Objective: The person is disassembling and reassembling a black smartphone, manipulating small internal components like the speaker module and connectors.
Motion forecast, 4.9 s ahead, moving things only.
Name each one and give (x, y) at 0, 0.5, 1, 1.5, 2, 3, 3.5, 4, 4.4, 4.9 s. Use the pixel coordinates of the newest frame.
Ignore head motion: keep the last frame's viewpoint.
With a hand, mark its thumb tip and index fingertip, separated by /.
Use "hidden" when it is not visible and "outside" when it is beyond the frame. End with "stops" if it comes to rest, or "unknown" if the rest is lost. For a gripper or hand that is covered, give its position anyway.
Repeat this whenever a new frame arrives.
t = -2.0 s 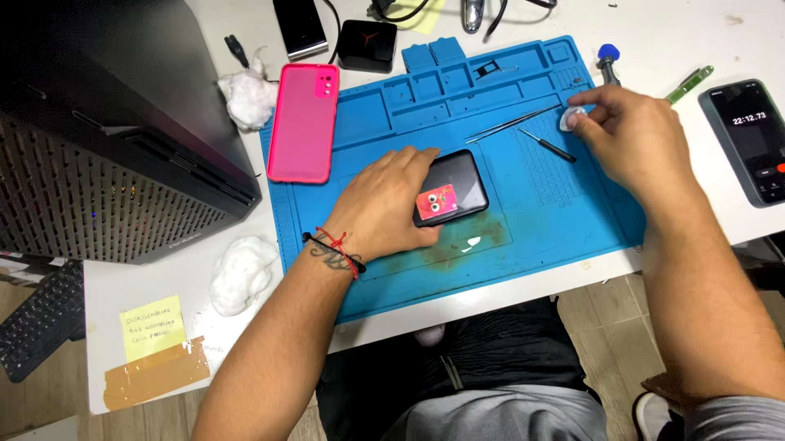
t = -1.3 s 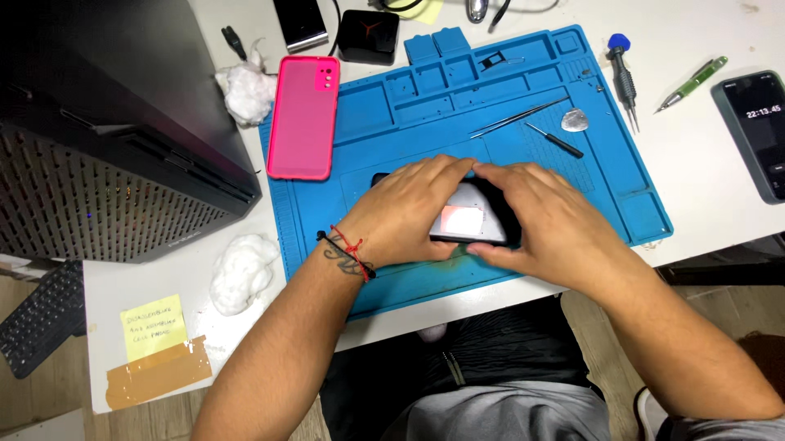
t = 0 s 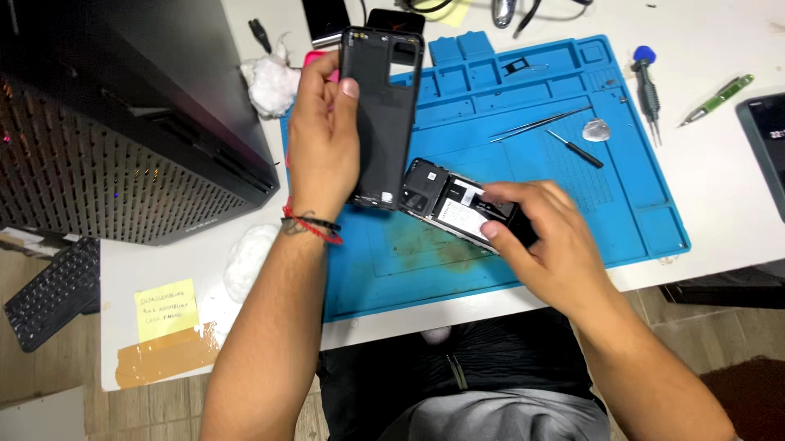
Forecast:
black phone back cover: (379, 119) (367, 128) (411, 163) (419, 183) (418, 183) (409, 113) (322, 100) (326, 104) (323, 117) (323, 117)
left hand: (346, 82)/(350, 62) (336, 84)/(343, 63) (399, 115)/(409, 95) (425, 138)/(424, 128) (425, 139)/(426, 128) (427, 156)/(375, 81) (363, 121)/(279, 100) (378, 118)/(324, 71) (418, 159)/(389, 188) (428, 147)/(428, 160)
right hand: (488, 226)/(487, 192) (503, 230)/(502, 196) (449, 85)/(442, 72) (450, 119)/(445, 118) (451, 124)/(445, 121) (482, 60)/(490, 28) (466, 85)/(468, 56) (472, 183)/(475, 138) (500, 265)/(520, 199) (458, 272)/(506, 225)

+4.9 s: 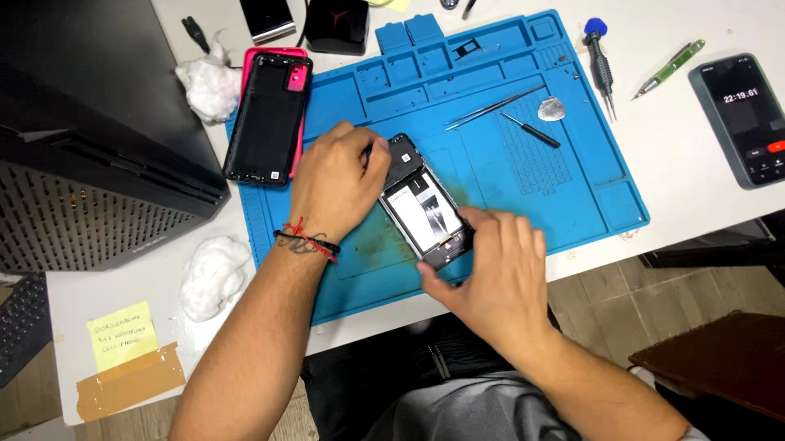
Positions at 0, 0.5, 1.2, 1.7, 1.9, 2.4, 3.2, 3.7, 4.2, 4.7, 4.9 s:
black smartphone body: (417, 203) (417, 208) (412, 211) (412, 211) (412, 211) (412, 211) (412, 213) (398, 208) (386, 179) (379, 181) (378, 178)
small black screwdriver: (532, 131) (532, 131) (532, 131) (532, 131) (532, 131) (529, 133) (532, 174) (521, 165) (449, 139) (439, 168) (438, 170)
left hand: (379, 142)/(383, 155) (387, 145)/(379, 179) (378, 134)/(349, 172) (309, 280)/(306, 279) (328, 270)/(317, 256) (392, 159)/(390, 143) (373, 240)/(449, 205) (389, 252)/(409, 176) (399, 208)/(369, 163) stops
right hand: (424, 267)/(466, 215) (404, 284)/(449, 226) (527, 210)/(543, 181) (561, 180)/(573, 149) (531, 160)/(538, 132) (534, 145)/(539, 131) (521, 169)/(514, 163) (505, 181)/(521, 142) (452, 150)/(443, 132) (438, 181)/(437, 155) (437, 181)/(435, 159)

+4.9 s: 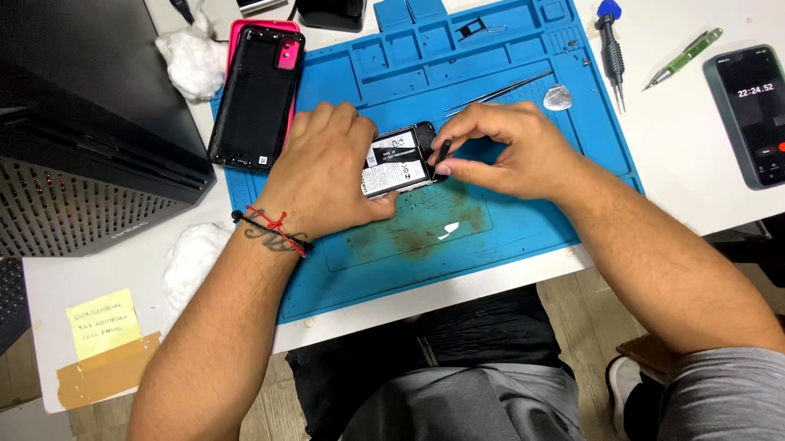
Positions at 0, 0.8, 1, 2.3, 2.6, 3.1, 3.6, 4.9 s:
left hand: (396, 198)/(367, 146) (393, 198)/(368, 147) (394, 197)/(369, 146) (435, 177)/(440, 164) (437, 180)/(436, 167) (446, 183)/(421, 145) (450, 180)/(428, 147) (435, 178)/(432, 115)
right hand: (438, 169)/(436, 146) (437, 170)/(433, 150) (438, 172)/(434, 152) (427, 184)/(442, 164) (428, 181)/(434, 166) (430, 194)/(434, 166) (426, 187)/(441, 167) (432, 180)/(419, 167)

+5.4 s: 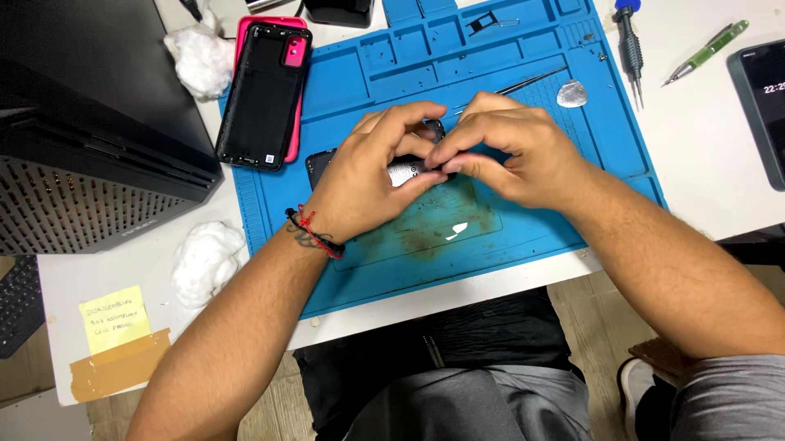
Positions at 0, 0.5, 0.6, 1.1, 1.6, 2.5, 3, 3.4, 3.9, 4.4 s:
left hand: (449, 181)/(442, 115) (454, 178)/(444, 117) (450, 178)/(442, 115) (456, 166)/(463, 123) (457, 167)/(461, 126) (454, 172)/(461, 127) (452, 178)/(455, 117) (454, 184)/(453, 102) stops
right hand: (444, 159)/(435, 158) (437, 174)/(431, 160) (439, 163)/(433, 158) (451, 165)/(464, 143) (447, 169)/(459, 146) (444, 185)/(460, 156) (445, 177)/(457, 164) (453, 173)/(448, 167) (448, 185)/(457, 168) (445, 184)/(454, 166)

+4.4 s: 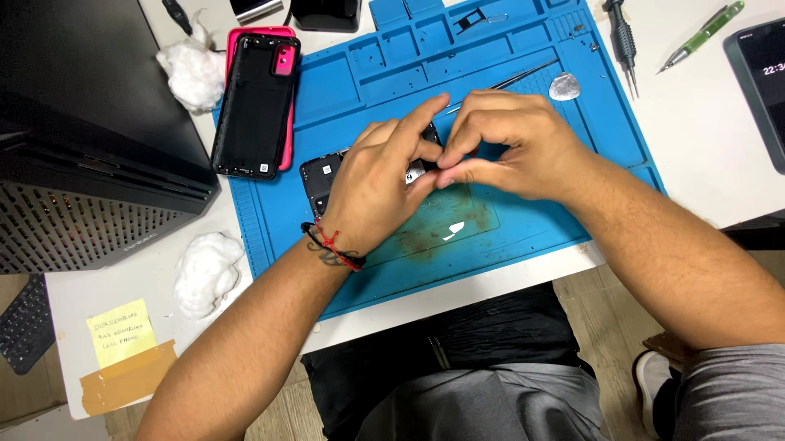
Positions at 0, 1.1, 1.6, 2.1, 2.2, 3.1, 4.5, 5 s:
black smartphone body: (374, 165) (376, 167) (363, 176) (354, 181) stops
small black screwdriver: hidden (445, 150) (469, 116) (436, 121) (412, 121) (420, 135) hidden hidden
left hand: (451, 178)/(444, 102) (447, 195)/(428, 99) (424, 201)/(415, 112) (411, 151)/(408, 140) (421, 161)/(409, 147) (424, 162)/(411, 163) (427, 169)/(395, 172) (424, 159)/(399, 172)
right hand: (437, 184)/(445, 165) (443, 155)/(427, 148) (455, 121)/(472, 93) (418, 141)/(444, 113) (392, 140)/(422, 110) (396, 155)/(424, 128) (408, 181)/(405, 153) (406, 161)/(415, 150)

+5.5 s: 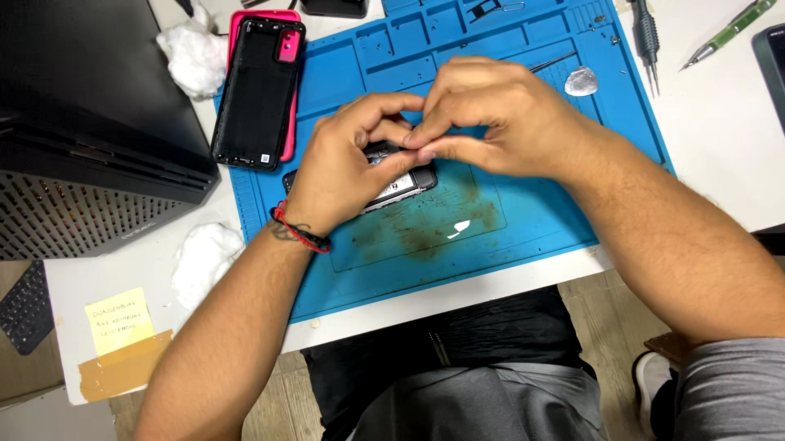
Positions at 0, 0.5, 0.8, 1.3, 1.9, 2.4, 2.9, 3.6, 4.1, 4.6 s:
left hand: (432, 157)/(424, 107) (440, 157)/(414, 95) (433, 158)/(414, 92) (436, 161)/(418, 88) (438, 155)/(414, 91) (425, 156)/(410, 89) (423, 159)/(410, 100) (424, 167)/(410, 103) (424, 168)/(413, 96) (418, 170)/(408, 84)
right hand: (419, 155)/(413, 144) (412, 158)/(424, 144) (419, 151)/(418, 146) (418, 156)/(420, 145) (411, 157)/(408, 141) (407, 149)/(414, 137) (404, 155)/(408, 139) (388, 173)/(417, 144) (395, 167)/(406, 155) (403, 182)/(393, 152)

